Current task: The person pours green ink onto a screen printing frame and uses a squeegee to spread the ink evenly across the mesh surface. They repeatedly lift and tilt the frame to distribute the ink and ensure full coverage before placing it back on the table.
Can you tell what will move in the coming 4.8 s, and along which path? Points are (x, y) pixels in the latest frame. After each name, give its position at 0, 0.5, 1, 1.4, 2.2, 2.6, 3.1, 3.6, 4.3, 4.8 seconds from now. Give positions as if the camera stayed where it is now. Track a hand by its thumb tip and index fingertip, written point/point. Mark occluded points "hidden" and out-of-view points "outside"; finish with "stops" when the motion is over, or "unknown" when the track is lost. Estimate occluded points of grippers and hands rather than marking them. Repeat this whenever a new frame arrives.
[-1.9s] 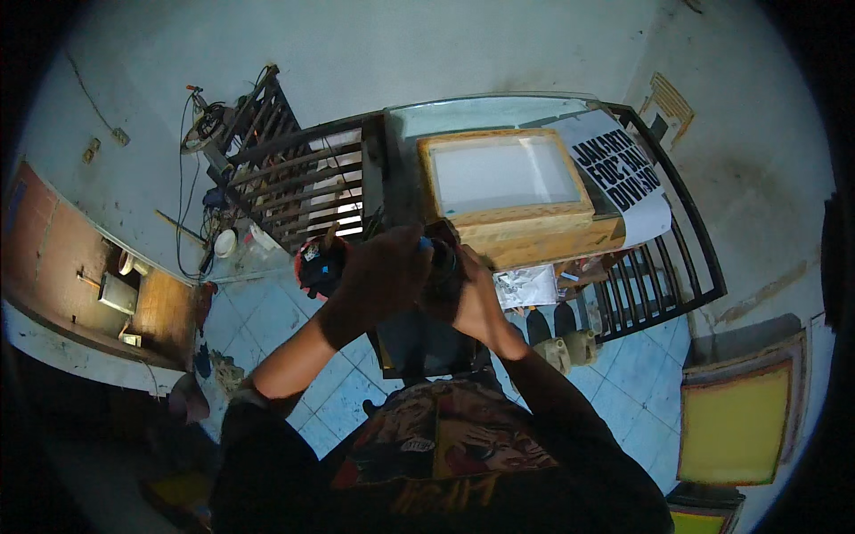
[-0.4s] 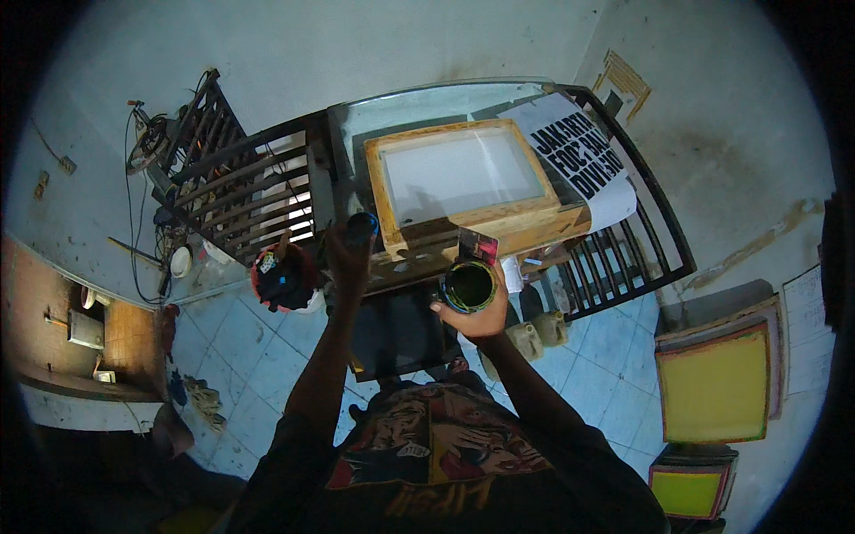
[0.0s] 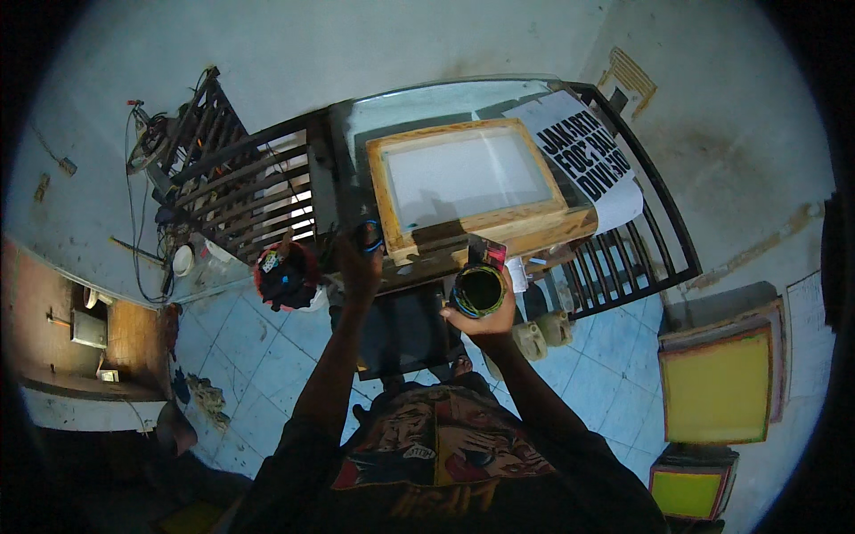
dark ink jar with blue rim: (478, 291) (477, 272) (505, 153) (521, 156) (534, 159) (539, 166) (537, 167) (538, 167) (505, 127) (495, 114)
pink and black squeegee card: (486, 252) (496, 233) (570, 259) (582, 291) (571, 297) (572, 299) (568, 298) (569, 296) (570, 295) (573, 290)
left hand: (380, 250)/(355, 230) (487, 307)/(463, 251) (487, 178)/(492, 131) (496, 169)/(515, 136) (507, 159)/(534, 145) (511, 164)/(540, 153) (508, 164)/(537, 154) (512, 162)/(537, 155) (482, 129)/(504, 115) (479, 118)/(494, 103)
right hand: (441, 312)/(471, 272) (456, 282)/(482, 243) (542, 283)/(557, 266) (562, 310)/(570, 298) (550, 317)/(559, 305) (551, 320)/(560, 306) (548, 320)/(558, 305) (549, 318)/(559, 303) (550, 316)/(559, 302) (554, 311)/(564, 299)

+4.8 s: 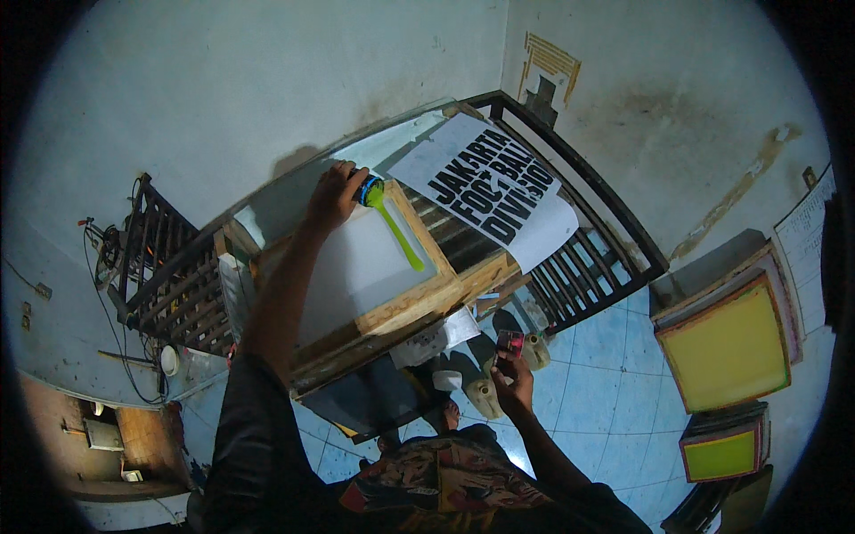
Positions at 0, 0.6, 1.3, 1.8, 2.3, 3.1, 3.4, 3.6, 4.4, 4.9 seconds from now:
dark ink jar with blue rim: (365, 188) (361, 185) (345, 201) (349, 204) (243, 225) (258, 228) (254, 229) (240, 235) stops
pink and black squeegee card: (509, 343) (511, 346) (503, 350) (501, 311) (504, 306) (533, 320) (465, 207) (403, 183) stops
left hand: (357, 192)/(366, 171) (356, 202)/(360, 172) (350, 200)/(349, 192) (336, 196)/(345, 199) (250, 236)/(241, 208) (269, 231)/(251, 212) (254, 239)/(239, 225) (269, 323)/(246, 300) (325, 390)/(295, 362) (328, 388)/(299, 361)
right hand: (492, 371)/(501, 355) (494, 372)/(501, 359) (501, 371)/(499, 364) (503, 327)/(513, 305) (509, 322)/(509, 316) (537, 330)/(536, 331) (472, 222)/(483, 218) (415, 190)/(424, 187) (412, 194)/(420, 190) (414, 187)/(425, 189)

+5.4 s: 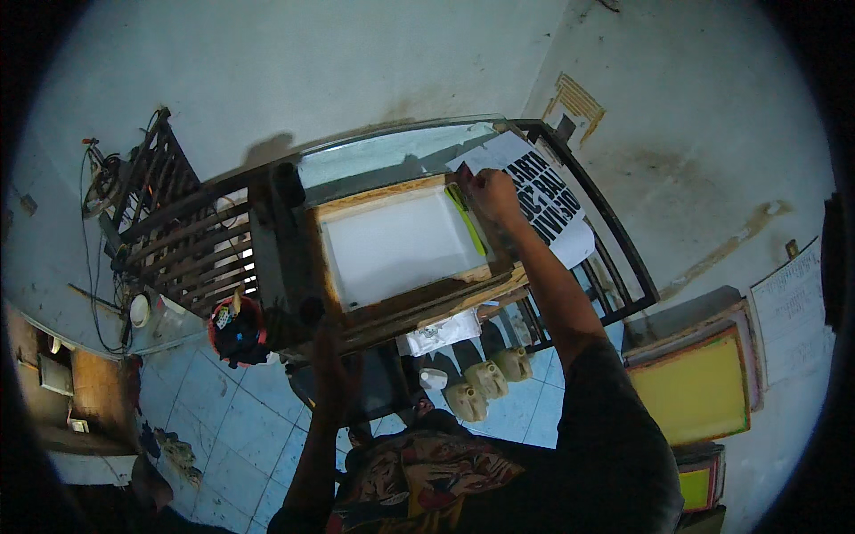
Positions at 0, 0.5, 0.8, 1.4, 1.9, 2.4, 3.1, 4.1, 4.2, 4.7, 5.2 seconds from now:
pink and black squeegee card: (462, 179) (463, 202) (472, 209) (478, 213) (470, 227) (488, 228) (482, 226) (478, 235) (475, 235) (441, 245) (387, 259)
left hand: (358, 352)/(336, 321) (354, 350)/(331, 321) (355, 347)/(333, 320) (354, 346)/(328, 318) (350, 347)/(325, 320) (350, 346)/(332, 319) (350, 347)/(338, 322) (343, 335)/(345, 323) (342, 335)/(348, 325) (341, 337)/(348, 322) (347, 333)/(355, 323)
right hand: (470, 184)/(476, 184) (472, 209)/(477, 209) (480, 213)/(486, 216) (488, 222)/(493, 221) (479, 239)/(482, 233) (500, 230)/(503, 234) (502, 229)/(505, 227) (483, 238)/(491, 240) (478, 240)/(486, 241) (445, 250)/(455, 253) (383, 261)/(404, 273)

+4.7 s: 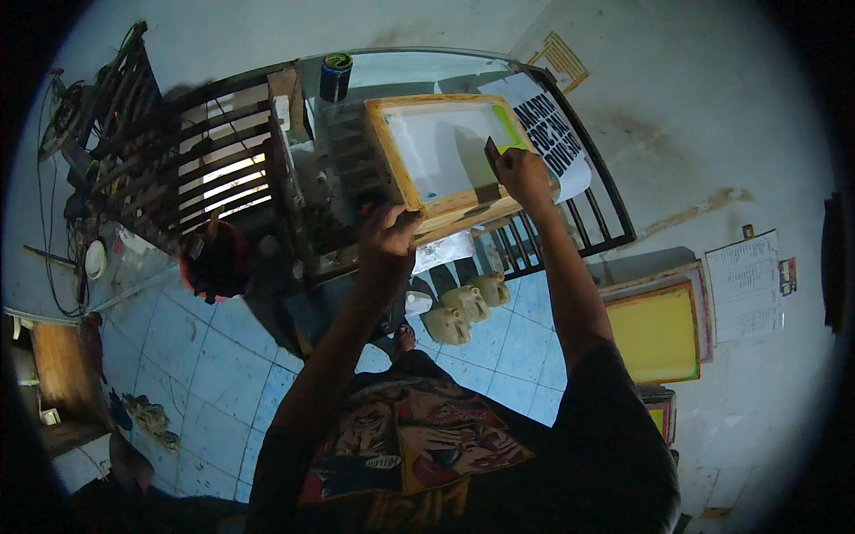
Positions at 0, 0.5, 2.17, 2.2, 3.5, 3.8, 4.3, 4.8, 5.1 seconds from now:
pink and black squeegee card: (493, 155) (452, 159) (518, 128) (518, 128) (498, 129) (468, 133) (409, 136) (407, 137) (453, 115)
left hand: (405, 233)/(419, 215) (412, 229)/(424, 217) (391, 234)/(402, 221) (392, 234)/(402, 221) (413, 233)/(421, 220) stops
right hand: (498, 159)/(504, 164) (450, 159)/(466, 174) (530, 126)/(535, 132) (529, 127)/(534, 133) (496, 126)/(509, 133) (468, 136)/(476, 140) (413, 140)/(420, 142) (411, 142)/(422, 144) (459, 120)/(466, 119)

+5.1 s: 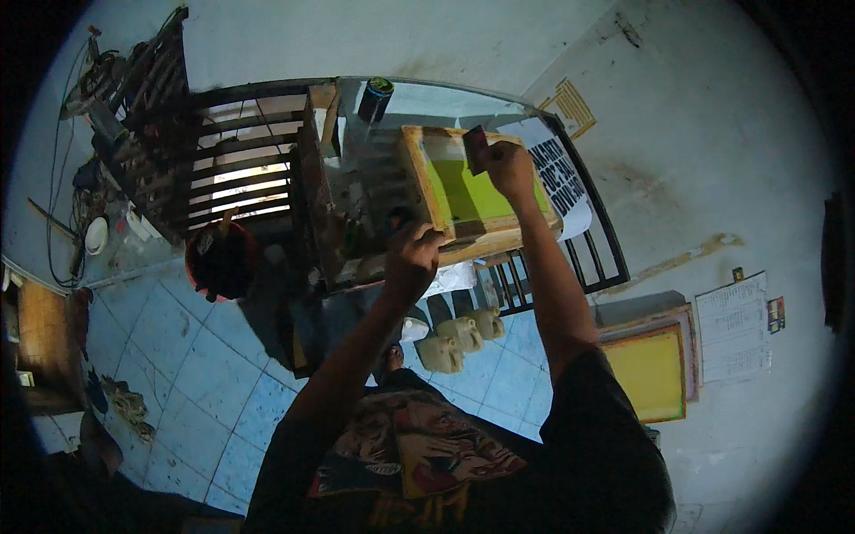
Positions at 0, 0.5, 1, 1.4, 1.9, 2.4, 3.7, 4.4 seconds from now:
pink and black squeegee card: (476, 150) (524, 142) (522, 144) (516, 146) (500, 146) (454, 143) (440, 131) (454, 121)
left hand: (433, 249)/(443, 236) (417, 255)/(427, 243) (415, 258)/(424, 243) (420, 257)/(428, 243) (427, 260)/(436, 241) (436, 251)/(445, 234) (341, 139)/(321, 115) (372, 121)/(350, 96)
right hand: (481, 154)/(487, 154) (529, 144)/(533, 147) (526, 149)/(531, 150) (519, 151)/(523, 152) (501, 148)/(505, 149) (449, 140)/(462, 150) (446, 140)/(445, 144) (460, 132)/(459, 135)

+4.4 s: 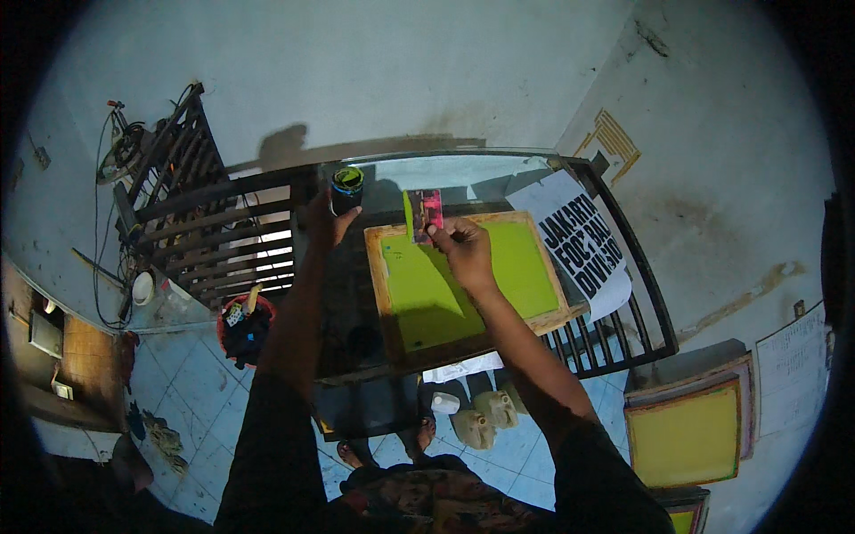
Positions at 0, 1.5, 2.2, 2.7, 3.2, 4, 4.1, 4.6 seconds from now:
dark ink jar with blue rim: (346, 191) (366, 252) (344, 317) (336, 411) (340, 396) (377, 378) (391, 361) (397, 349)
pink and black squeegee card: (423, 215) (436, 218) (422, 223) (396, 226) (405, 303) (449, 291) (447, 287) (434, 324)
left hand: (359, 211)/(334, 186) (384, 272)/(340, 237) (368, 332)/(324, 299) (358, 407)/(318, 379) (366, 404)/(328, 373) (388, 388)/(348, 358) (405, 376)/(370, 345) (421, 363)/(383, 330)
right hand: (431, 228)/(431, 232) (455, 227)/(454, 233) (442, 228)/(444, 225) (414, 232)/(414, 227) (443, 314)/(431, 308) (460, 309)/(456, 308) (461, 304)/(457, 299) (471, 341)/(460, 328)

